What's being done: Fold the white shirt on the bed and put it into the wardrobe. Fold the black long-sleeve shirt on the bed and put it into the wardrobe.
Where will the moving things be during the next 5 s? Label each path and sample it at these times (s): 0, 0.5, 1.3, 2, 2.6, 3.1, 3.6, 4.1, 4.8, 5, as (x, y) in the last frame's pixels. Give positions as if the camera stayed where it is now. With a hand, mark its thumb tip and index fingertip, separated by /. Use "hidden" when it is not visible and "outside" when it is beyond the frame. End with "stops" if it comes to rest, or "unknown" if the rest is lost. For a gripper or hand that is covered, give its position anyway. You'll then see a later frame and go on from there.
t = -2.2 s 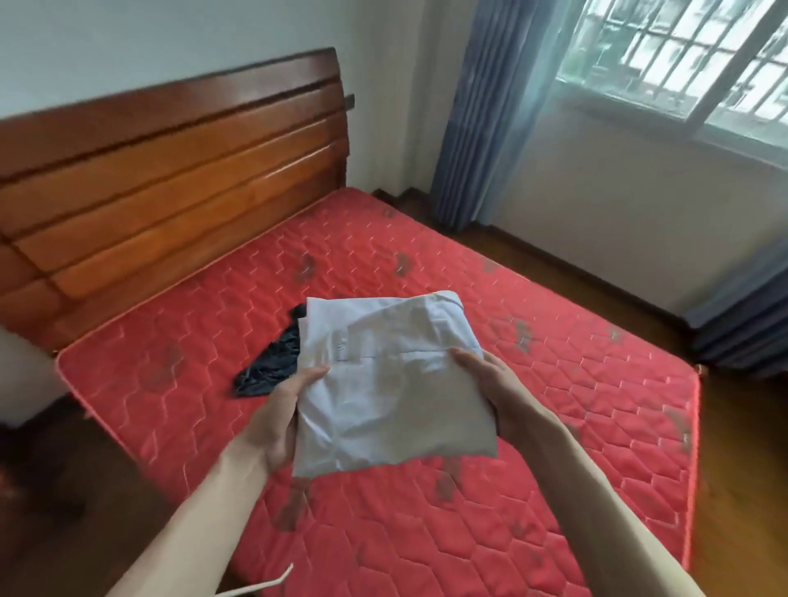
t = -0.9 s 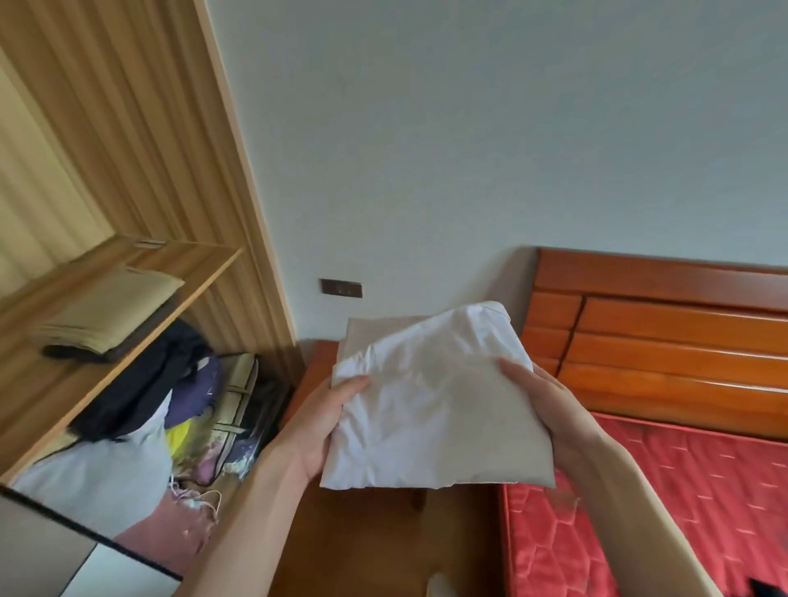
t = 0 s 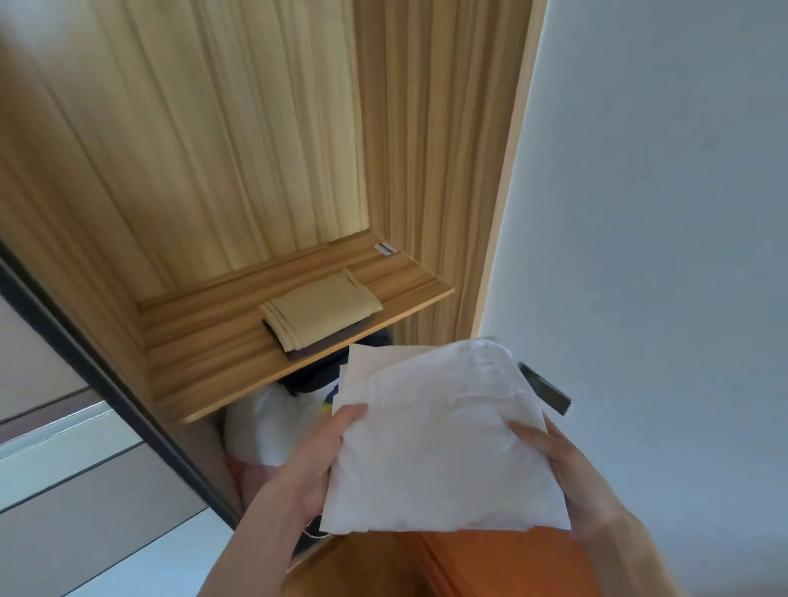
white shirt: (443, 441) (351, 355) (311, 286) (315, 298) (315, 298) (315, 298) hidden hidden hidden hidden
left hand: (369, 407)/(371, 411) (294, 341)/(300, 345) (267, 288)/(252, 274) (279, 293)/(264, 288) (276, 309)/(263, 303) (133, 421)/(107, 415) outside unknown
right hand: (511, 423)/(498, 390) (394, 323)/(395, 316) (340, 261)/(343, 246) (331, 275)/(331, 266) (310, 291)/(312, 277) (187, 365)/(189, 343) outside unknown

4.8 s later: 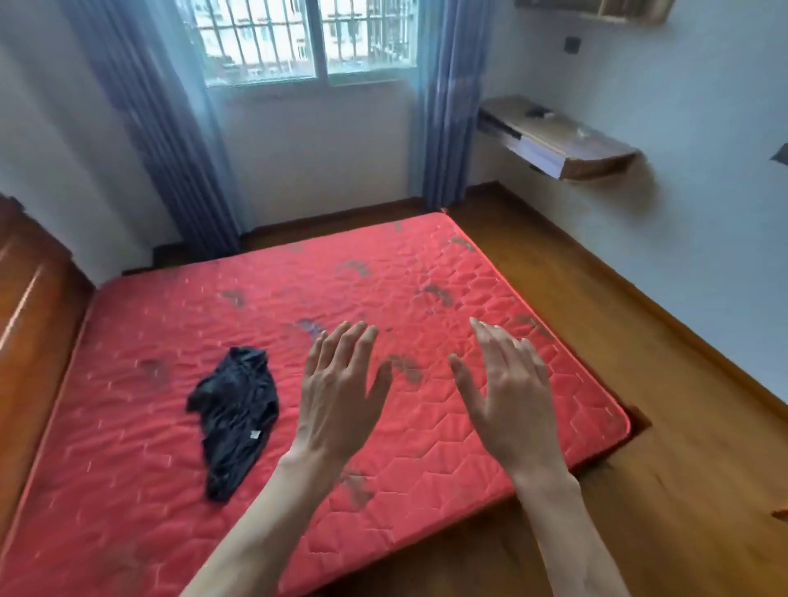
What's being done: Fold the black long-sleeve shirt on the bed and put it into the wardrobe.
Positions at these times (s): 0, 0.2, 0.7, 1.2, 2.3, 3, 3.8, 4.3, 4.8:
black long-sleeve shirt: (236, 412) (236, 412) (236, 412) (236, 412) (240, 409) (258, 331) (253, 255) (244, 209) (244, 230)
left hand: (384, 360)/(371, 329) (296, 348)/(284, 323) (158, 348)/(152, 335) (205, 407)/(202, 400) (225, 493)/(218, 477) (128, 330)/(136, 317) (144, 180)/(166, 191) (110, 108)/(119, 134) (127, 95)/(125, 98)
right hand: (455, 357)/(475, 323) (363, 325)/(383, 297) (231, 326)/(242, 303) (254, 375)/(253, 359) (311, 411)/(297, 410) (296, 273)/(299, 275) (355, 168)/(341, 174) (305, 86)/(311, 97) (246, 127)/(263, 143)

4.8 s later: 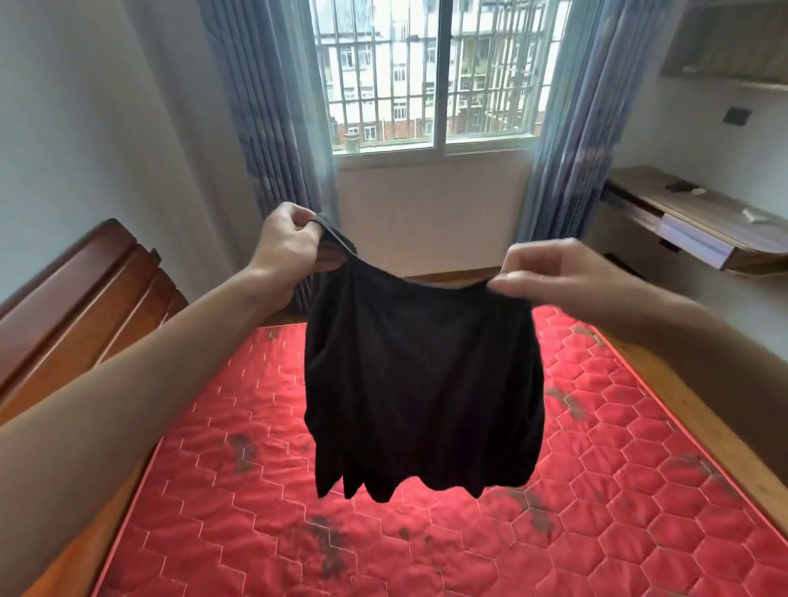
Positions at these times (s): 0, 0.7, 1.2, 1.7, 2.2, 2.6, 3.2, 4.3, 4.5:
black long-sleeve shirt: (421, 382) (397, 406) (437, 385) (475, 418) (457, 409) (446, 400) (442, 410) (395, 298) (399, 316)
left hand: (319, 216)/(317, 220) (377, 262)/(377, 263) (410, 257)/(417, 282) (380, 390)/(381, 381) (355, 343)/(363, 342) (369, 332)/(354, 324) (334, 278)/(333, 283) (302, 222)/(303, 242) (312, 275)/(315, 291)
right hand: (490, 284)/(506, 304) (397, 272)/(403, 282) (423, 228)/(440, 258) (522, 250)/(549, 275) (575, 256)/(594, 277) (565, 332)/(542, 327) (540, 271)/(516, 283) (506, 213)/(507, 229) (523, 262)/(514, 267)

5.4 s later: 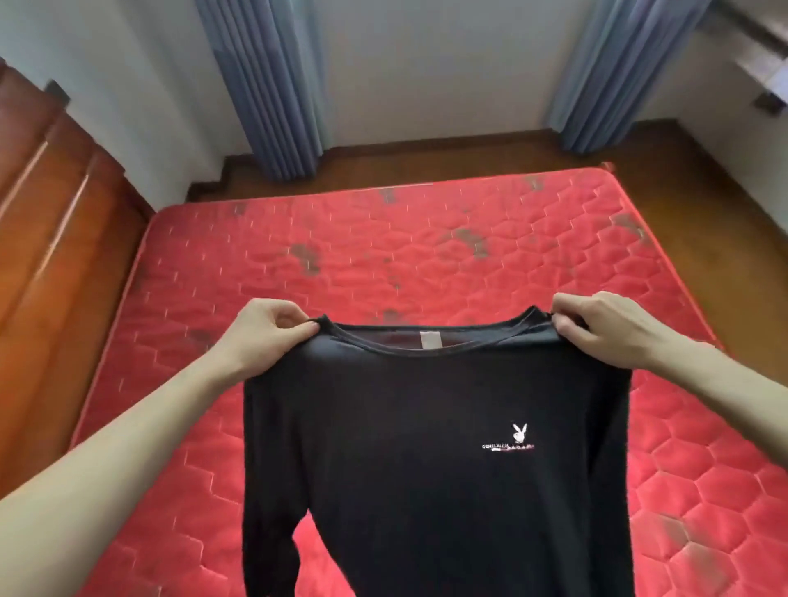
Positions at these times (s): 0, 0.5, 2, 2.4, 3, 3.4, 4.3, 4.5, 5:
black long-sleeve shirt: (443, 492) (420, 470) (411, 455) (417, 452) (440, 437) (444, 429) (441, 424) (441, 421) (426, 437)
left hand: (319, 330)/(315, 339) (352, 370)/(353, 372) (473, 474)/(469, 453) (500, 439)/(491, 434) (502, 380)/(514, 369) (513, 377)/(506, 375) (465, 357)/(458, 360) (468, 363)/(465, 351) (472, 360)/(469, 340)
right hand: (558, 317)/(567, 323) (478, 367)/(487, 369) (519, 428)/(525, 433) (558, 441)/(565, 450) (597, 424)/(595, 429) (630, 423)/(635, 426) (678, 406)/(679, 405) (671, 407)/(681, 402) (534, 413)/(532, 392)

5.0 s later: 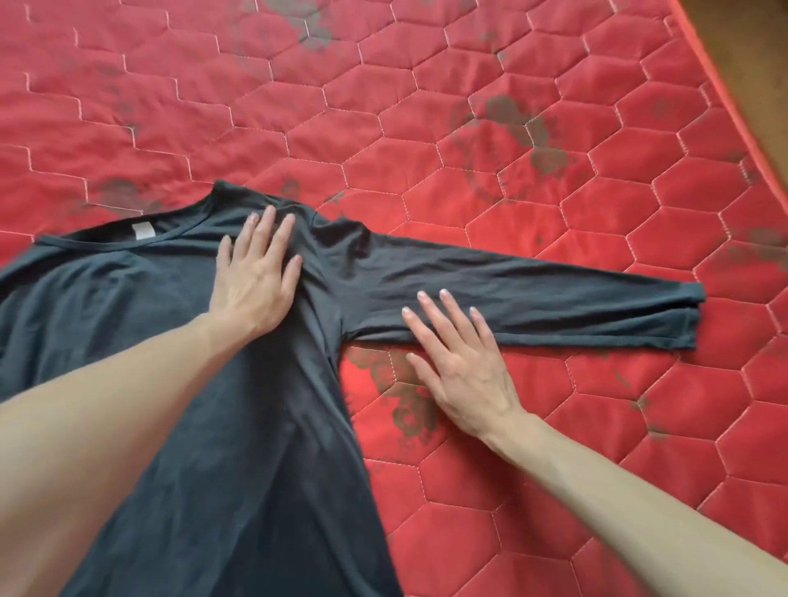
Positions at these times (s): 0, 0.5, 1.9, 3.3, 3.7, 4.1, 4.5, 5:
black long-sleeve shirt: (191, 425) (191, 425) outside outside outside (145, 435) (158, 420) (172, 421)
left hand: (293, 263)/(285, 220) (205, 404)/(197, 359) outside outside outside outside outside (79, 368)/(94, 329)
right hand: (416, 355)/(413, 312) (396, 350)/(413, 298) outside outside outside (212, 256)/(223, 279) (280, 250)/(289, 271) (307, 304)/(330, 278)

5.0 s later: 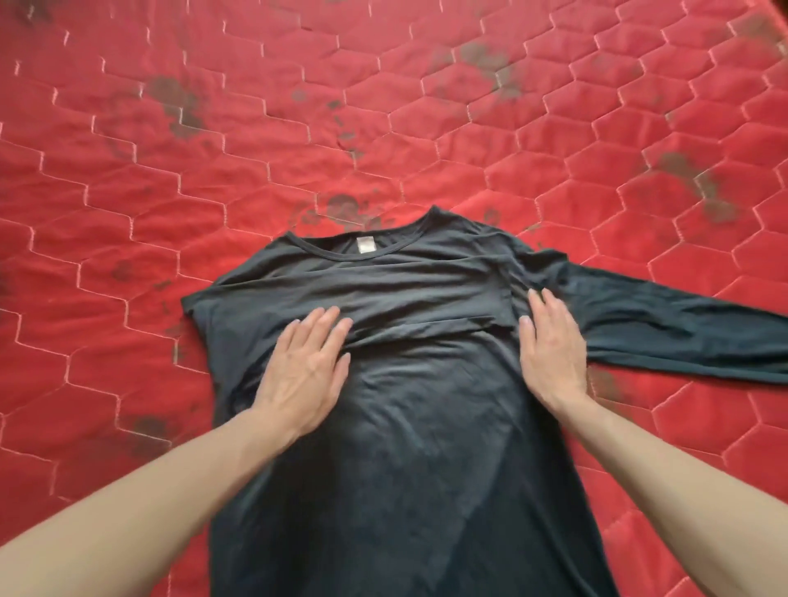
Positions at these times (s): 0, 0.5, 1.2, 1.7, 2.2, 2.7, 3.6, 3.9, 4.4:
black long-sleeve shirt: (388, 412) (388, 412) (434, 410) (397, 408) (389, 415) (390, 413) (401, 405) stops
left hand: (343, 356)/(340, 324) (581, 347)/(561, 316) (657, 338)/(630, 306) (550, 275)/(561, 288) (374, 261)/(368, 265) (228, 305)/(234, 326) (306, 378)/(292, 336) (322, 419)/(308, 373) outside
right hand: (524, 319)/(530, 298) (739, 352)/(743, 324) outside (579, 321)/(574, 286) (520, 300)/(514, 278) (489, 253)/(497, 248) (461, 311)/(462, 270) (450, 382)/(445, 338) (530, 573)/(545, 516)

